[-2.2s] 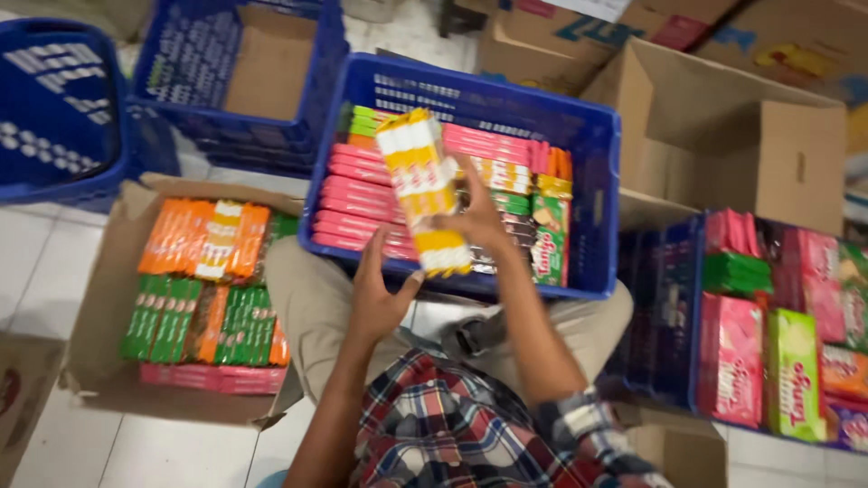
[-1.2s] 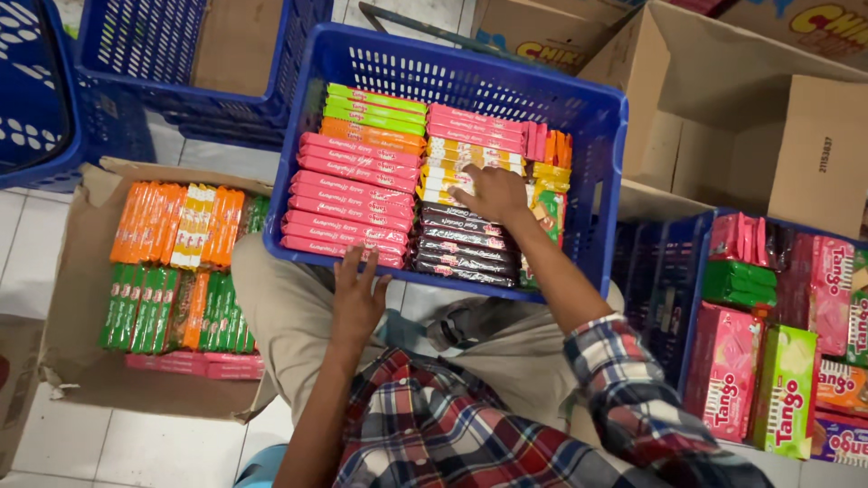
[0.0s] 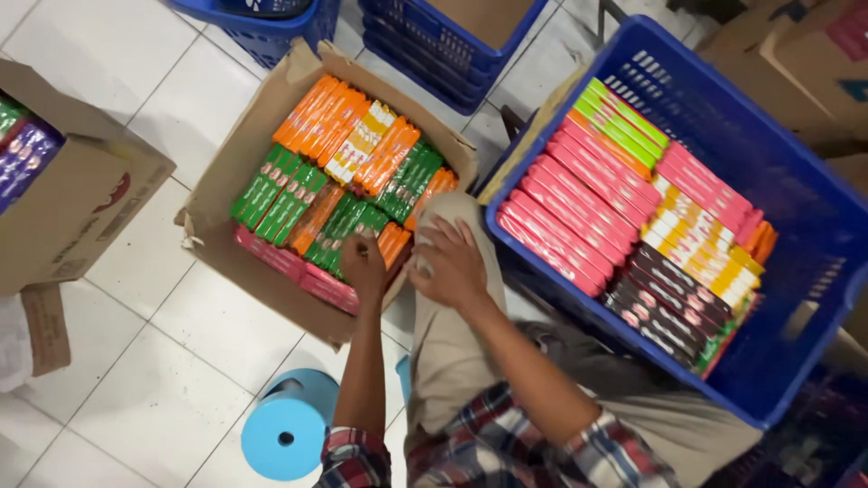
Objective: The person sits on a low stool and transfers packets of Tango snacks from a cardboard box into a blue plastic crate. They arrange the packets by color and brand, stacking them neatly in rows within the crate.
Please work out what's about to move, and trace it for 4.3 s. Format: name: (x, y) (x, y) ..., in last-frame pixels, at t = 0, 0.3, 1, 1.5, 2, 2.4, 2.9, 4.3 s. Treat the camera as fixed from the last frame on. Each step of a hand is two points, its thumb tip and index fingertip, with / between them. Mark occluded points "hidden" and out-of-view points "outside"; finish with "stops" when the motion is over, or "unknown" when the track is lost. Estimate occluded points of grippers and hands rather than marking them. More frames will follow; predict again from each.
orange Tango packet bunch: (388, 156) (389, 153) (391, 190) (486, 248) (676, 272) (690, 281) stops
yellow and white Tango packet bunch: (359, 141) (359, 141) (359, 141) (359, 141) (359, 141) (359, 141) (359, 141) (372, 191)
left hand: (369, 236)/(367, 245) (395, 199)/(381, 179) (401, 211)/(379, 196) (478, 295)/(436, 229) (536, 318)/(542, 282) (535, 323)/(544, 289) (367, 270)/(360, 260) (383, 210)/(355, 189)
right hand: (412, 264)/(413, 248) (412, 250)/(417, 238) (414, 250)/(418, 238) (487, 280)/(518, 212) (675, 281)/(697, 259) (586, 273)/(603, 253) (402, 255)/(410, 231) (397, 236)/(411, 222)

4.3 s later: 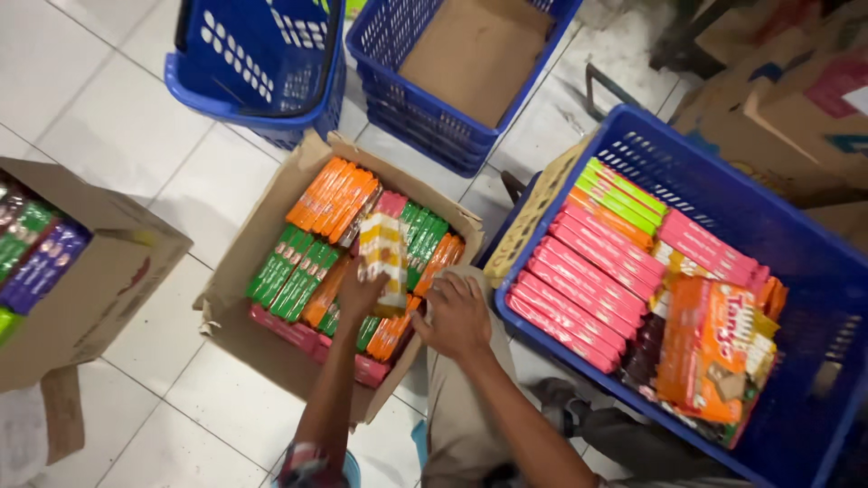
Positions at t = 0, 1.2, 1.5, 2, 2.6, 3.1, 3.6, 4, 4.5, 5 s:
yellow and white Tango packet bunch: (384, 260) (625, 295) stops
green Tango packet bunch: (304, 281) (304, 281) (304, 281) (304, 281) (317, 281) (341, 311) (501, 361) (776, 435) (779, 384) (767, 390)
left hand: (396, 278)/(368, 258) (487, 347)/(483, 329) (414, 333)/(415, 335) (335, 314)/(314, 301) (324, 280)/(307, 270) (353, 330)/(318, 310) (481, 377)/(444, 336) (637, 426)/(627, 375) (597, 427)/(596, 381) (593, 426)/(596, 395)
right hand: (412, 310)/(425, 295) (574, 308)/(612, 263) (449, 349)/(437, 322) (414, 343)/(427, 323) (412, 332)/(425, 315) (398, 342)/(413, 307) (522, 453)/(560, 332) (762, 467)/(848, 409) (745, 381)/(804, 374) (716, 380)/(733, 380)

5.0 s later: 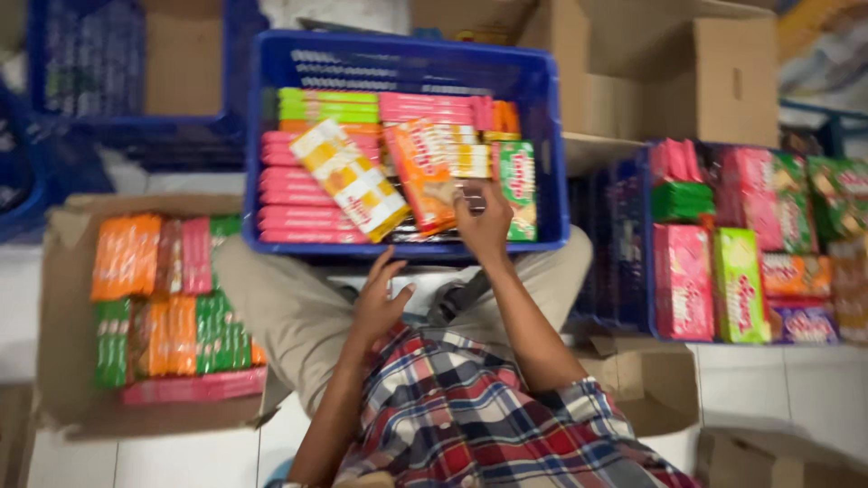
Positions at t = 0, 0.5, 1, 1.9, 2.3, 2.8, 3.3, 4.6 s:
orange Tango packet bunch: (141, 255) (141, 255) (141, 255) (148, 247) (132, 285) (320, 237) (511, 165) (465, 200)
left hand: (411, 289)/(405, 265) (247, 312)/(240, 303) (212, 304)/(200, 305) (194, 264)/(133, 251) (151, 301)/(134, 293) (356, 303)/(313, 252) (441, 307)/(428, 274) (212, 360)/(194, 360)
right hand: (459, 196)/(464, 188) (263, 318)/(240, 305) (233, 294)/(234, 277) (199, 278)/(199, 262) (197, 283)/(197, 255) (318, 284)/(340, 189) (497, 194)/(529, 132) (232, 328)/(229, 308)

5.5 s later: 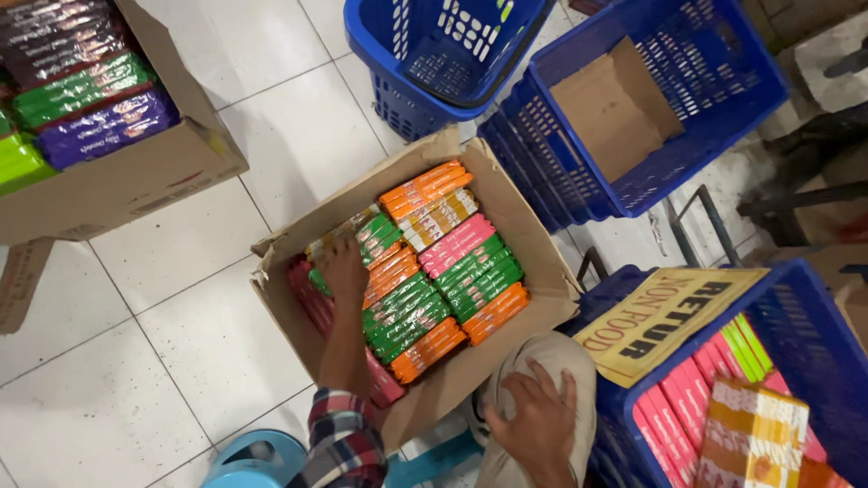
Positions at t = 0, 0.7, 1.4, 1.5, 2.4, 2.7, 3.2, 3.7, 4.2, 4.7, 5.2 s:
green Tango packet bunch: (358, 252) (567, 433) outside outside outside stops
orange Tango packet bunch: (425, 188) (425, 188) (425, 188) (425, 188) (425, 188) (425, 188) (431, 182) (440, 209) (548, 364) outside outside
left hand: (349, 263)/(349, 237) (573, 468)/(521, 397) outside outside (509, 401)/(512, 408) (426, 327)/(420, 319) (411, 221)/(406, 185) (429, 243)/(406, 206) (519, 390)/(485, 343) (655, 414)/(658, 374) (676, 414)/(674, 374)
right hand: (490, 395)/(502, 389) outside/(615, 408) outside outside (580, 473)/(591, 444) (509, 381)/(519, 355) (519, 352)/(525, 338) (524, 354)/(525, 337) (563, 411)/(569, 362) outside (829, 385)/outside

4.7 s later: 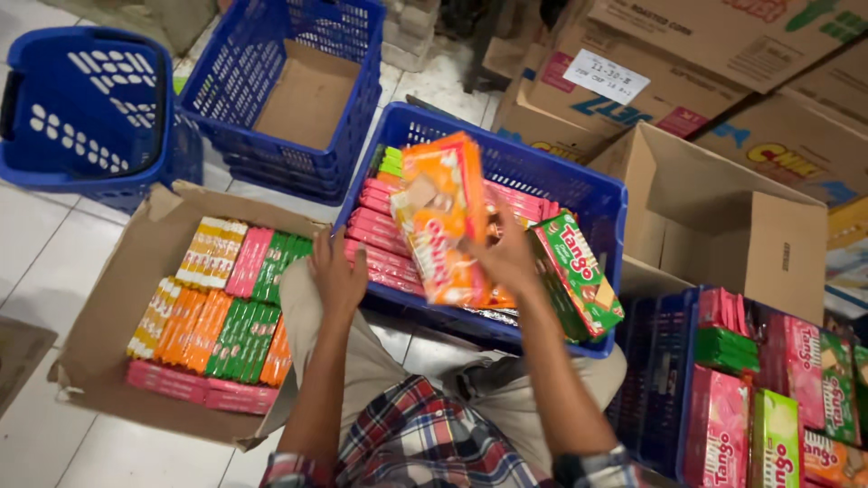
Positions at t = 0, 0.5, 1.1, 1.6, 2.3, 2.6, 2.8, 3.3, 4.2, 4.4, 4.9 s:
orange Tango packet bunch: (559, 292) (559, 292) (559, 292) (559, 292) (559, 292) (559, 292) (559, 292) (559, 292) (563, 268) (554, 270) (576, 281)
green Tango packet bunch: (576, 275) (576, 275) (576, 275) (576, 275) (543, 235) (483, 150) (488, 111) (421, 156) (431, 150) stops
orange Tango packet bunch: (445, 220) (427, 122) (408, 177) (435, 172) stops
left hand: (363, 252)/(344, 228) (384, 243)/(360, 221) (386, 238)/(358, 221) (379, 248)/(356, 223) (458, 266)/(428, 235) (496, 185)/(464, 152) (466, 150)/(463, 94) (429, 177)/(441, 146) (491, 268)/(497, 243) (487, 315)/(491, 299) (449, 295)/(447, 281)
right hand: (457, 242)/(489, 191) (434, 159)/(453, 120) (437, 196)/(424, 184) (438, 269)/(453, 234) (536, 257)/(577, 200) (480, 218)/(517, 145) (482, 233)/(505, 197) (469, 268)/(485, 239) (534, 278)/(560, 243) (544, 297)/(566, 248) (515, 280)/(546, 242)

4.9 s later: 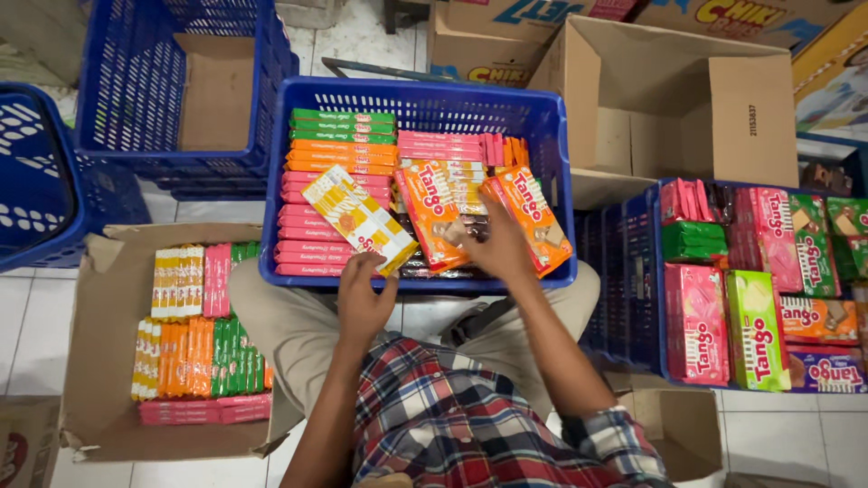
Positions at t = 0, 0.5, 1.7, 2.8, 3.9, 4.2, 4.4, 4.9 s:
orange Tango packet bunch: (435, 214) (426, 212) (437, 162) stops
yellow and white Tango packet bunch: (359, 220) (359, 220) (359, 220) (364, 209) (464, 123) (447, 131) stops
left hand: (393, 274)/(385, 261) (365, 250)/(342, 230) (334, 234)/(319, 222) (394, 207)/(341, 172) (385, 247)/(360, 220) stops
right hand: (455, 239)/(479, 190) (405, 227)/(439, 193) (423, 182)/(423, 151) (441, 264)/(438, 239) (455, 150)/(455, 108) (417, 145)/(426, 119) (410, 141)/(423, 114) (476, 217)/(503, 168)

